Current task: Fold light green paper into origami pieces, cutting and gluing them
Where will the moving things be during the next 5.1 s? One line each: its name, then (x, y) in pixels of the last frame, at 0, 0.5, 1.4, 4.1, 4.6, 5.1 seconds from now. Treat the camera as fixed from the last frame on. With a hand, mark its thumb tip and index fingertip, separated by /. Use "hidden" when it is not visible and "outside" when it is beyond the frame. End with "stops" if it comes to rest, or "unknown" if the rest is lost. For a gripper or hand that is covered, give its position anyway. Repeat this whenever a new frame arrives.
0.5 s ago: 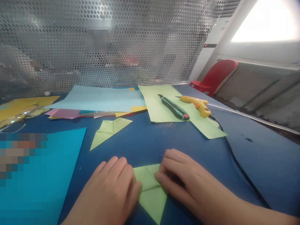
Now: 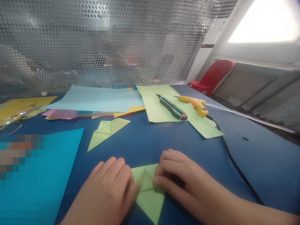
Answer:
light green folded paper triangle: (150, 189) (150, 188) (150, 190) hidden (160, 219) (142, 216)
yellow hot glue gun: (195, 104) (195, 104) (195, 104) (195, 104) (200, 99) (206, 94)
right hand: (151, 175)/(163, 189) (151, 175)/(164, 188) (153, 176)/(170, 184) (184, 115)/(186, 119) unknown

